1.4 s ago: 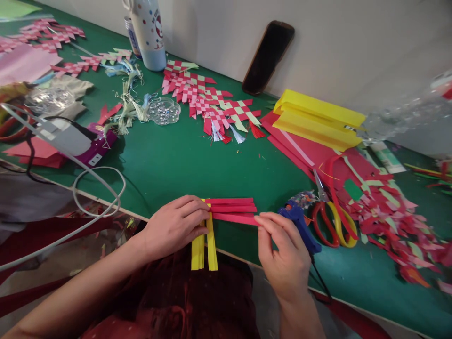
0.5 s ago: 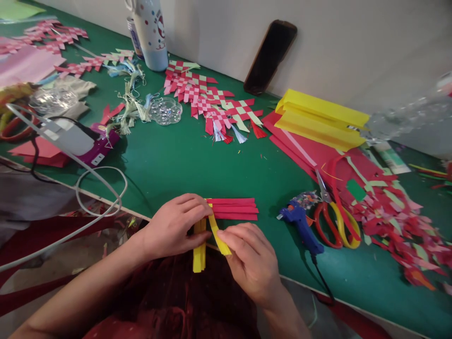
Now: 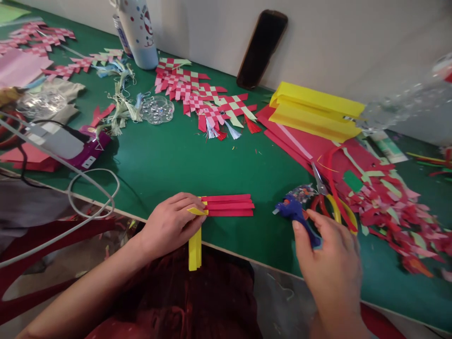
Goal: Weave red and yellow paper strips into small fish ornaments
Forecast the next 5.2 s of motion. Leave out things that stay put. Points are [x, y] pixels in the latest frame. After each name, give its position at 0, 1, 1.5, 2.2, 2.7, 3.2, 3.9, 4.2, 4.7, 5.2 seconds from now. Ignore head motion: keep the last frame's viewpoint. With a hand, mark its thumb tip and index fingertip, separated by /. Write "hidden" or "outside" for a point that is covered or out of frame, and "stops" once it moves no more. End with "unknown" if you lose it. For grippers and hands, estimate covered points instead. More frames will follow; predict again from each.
blue hot glue gun: [297, 213] [311, 237] [250, 236] [247, 234] [248, 237] [274, 231] [308, 223] stops
left hand: [204, 216]/[205, 218] [202, 215]/[205, 217] [202, 214]/[206, 216] [202, 213]/[206, 215] [201, 214]/[206, 215] [201, 225]/[207, 216] [205, 231]/[210, 216] [202, 230]/[210, 214] [191, 234]/[201, 211] [192, 237]/[200, 216]
right hand: [294, 223]/[303, 210] [305, 248]/[293, 242] [251, 249]/[248, 231] [247, 244]/[245, 230] [250, 247]/[248, 235] unknown

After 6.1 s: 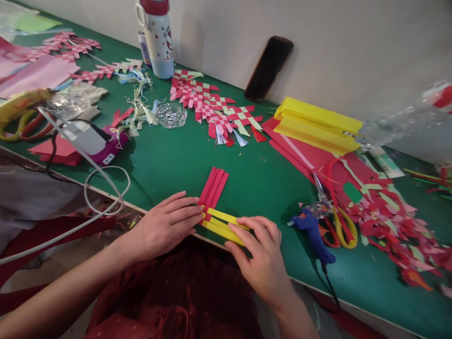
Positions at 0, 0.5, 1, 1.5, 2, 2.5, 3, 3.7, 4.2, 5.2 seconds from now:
red and yellow woven paper strips: [212, 212] [211, 210] [212, 213] [214, 214] [214, 222] [214, 222] [213, 222] [213, 221] [214, 221] [218, 214]
left hand: [194, 228]/[206, 217] [195, 227]/[206, 219] [203, 228]/[208, 218] [199, 229]/[207, 220] [209, 239]/[214, 220] [204, 237]/[213, 225] [214, 263]/[216, 236] [179, 238]/[198, 236] [198, 244]/[207, 243] [208, 240]/[214, 215]
right hand: [231, 237]/[229, 226] [235, 238]/[235, 235] [231, 243]/[232, 241] [227, 240]/[223, 229] [231, 230]/[225, 219] [231, 223]/[225, 210] [223, 218]/[219, 206] [241, 226]/[228, 214] [222, 246]/[210, 238] [260, 241]/[246, 224]

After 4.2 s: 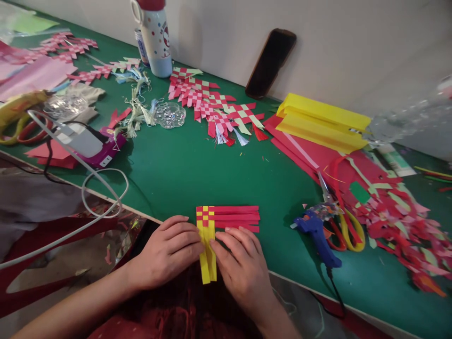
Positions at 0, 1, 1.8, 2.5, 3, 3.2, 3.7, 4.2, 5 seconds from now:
red and yellow woven paper strips: [213, 224] [217, 217] [219, 216] [217, 216] [218, 216] [217, 215] [219, 216] [221, 218] [229, 219]
left hand: [197, 249]/[206, 247] [208, 243]/[213, 218] [206, 247]/[216, 220] [200, 245]/[214, 223] [205, 254]/[216, 223] [205, 256]/[216, 222] [204, 251]/[215, 223] [207, 226]/[218, 224] [224, 218]/[225, 220]
right hand: [222, 250]/[210, 242] [261, 246]/[246, 228] [224, 242]/[222, 226] [220, 240]/[217, 220] [231, 237]/[226, 224] [232, 238]/[225, 225] [257, 243]/[250, 223] [310, 242]/[323, 225] [244, 238]/[244, 223]

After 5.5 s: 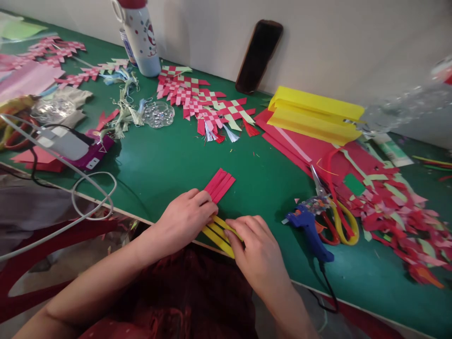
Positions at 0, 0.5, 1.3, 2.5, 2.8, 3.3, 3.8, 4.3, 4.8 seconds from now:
red and yellow woven paper strips: [216, 215] [210, 213] [209, 213] stops
left hand: [210, 212]/[210, 218] [196, 220]/[205, 220] [196, 222]/[206, 213] [192, 224]/[201, 217] [197, 224]/[201, 211] [205, 211]/[203, 212] [204, 207]/[205, 193] [204, 208]/[205, 198] [197, 208]/[202, 209]
right hand: [228, 229]/[224, 223] [228, 230]/[225, 222] [226, 234]/[220, 224] [228, 216]/[209, 203] [227, 219]/[209, 205] [230, 186]/[222, 177] [231, 184]/[227, 187] [238, 186]/[232, 180] [231, 214]/[210, 206]

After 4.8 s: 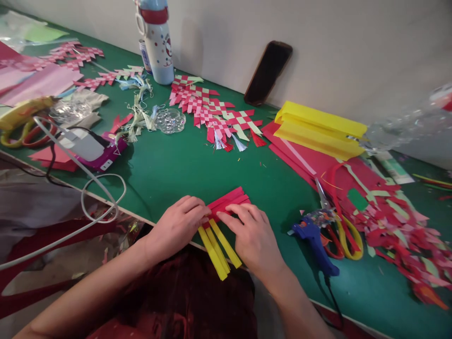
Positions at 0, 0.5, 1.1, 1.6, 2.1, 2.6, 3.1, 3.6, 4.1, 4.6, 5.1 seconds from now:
blue hot glue gun: [313, 237] [313, 237] [313, 237] [313, 237] [313, 237] [313, 238] [381, 244] [255, 232] [246, 230] [248, 230] [250, 228]
left hand: [206, 215]/[211, 216] [205, 228]/[214, 222] [200, 227]/[214, 223] [206, 227]/[213, 218] [207, 227]/[216, 218] [205, 226]/[213, 219] [204, 225]/[210, 221] [204, 223]/[209, 222] [204, 221]/[207, 222] [205, 222]/[207, 224] [201, 222]/[201, 226]
right hand: [238, 222]/[218, 213] [251, 203]/[248, 192] [249, 202]/[243, 200] [257, 219]/[249, 217] [277, 229]/[282, 220] [307, 244]/[319, 231] [359, 255]/[345, 253] [259, 250]/[251, 253] [251, 244]/[246, 248] [253, 243]/[249, 249] [254, 241]/[253, 253]

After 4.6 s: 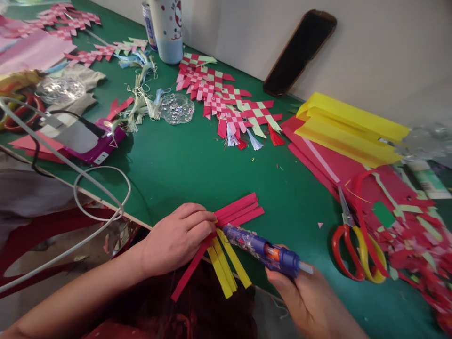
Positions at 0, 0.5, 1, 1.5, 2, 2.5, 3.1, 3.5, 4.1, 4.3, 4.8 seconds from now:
blue hot glue gun: [264, 251] [267, 249] [412, 269] [348, 262] stops
left hand: [212, 234]/[214, 234] [207, 234]/[207, 238] [214, 242]/[219, 233] [212, 241]/[213, 235] [214, 238]/[211, 234] [216, 239]/[210, 235] [202, 245]/[217, 233] [213, 267]/[222, 236] [214, 261]/[223, 231] [215, 262]/[223, 232] [212, 260]/[223, 232]
right hand: [270, 267]/[261, 269] [272, 266]/[266, 276] [373, 264]/[357, 255] [349, 269]/[362, 248] [223, 217]/[227, 198] [229, 215]/[235, 191] [259, 252]/[255, 238] [258, 254]/[260, 238] [259, 251]/[256, 248] [259, 252]/[257, 245] [244, 261]/[239, 252]

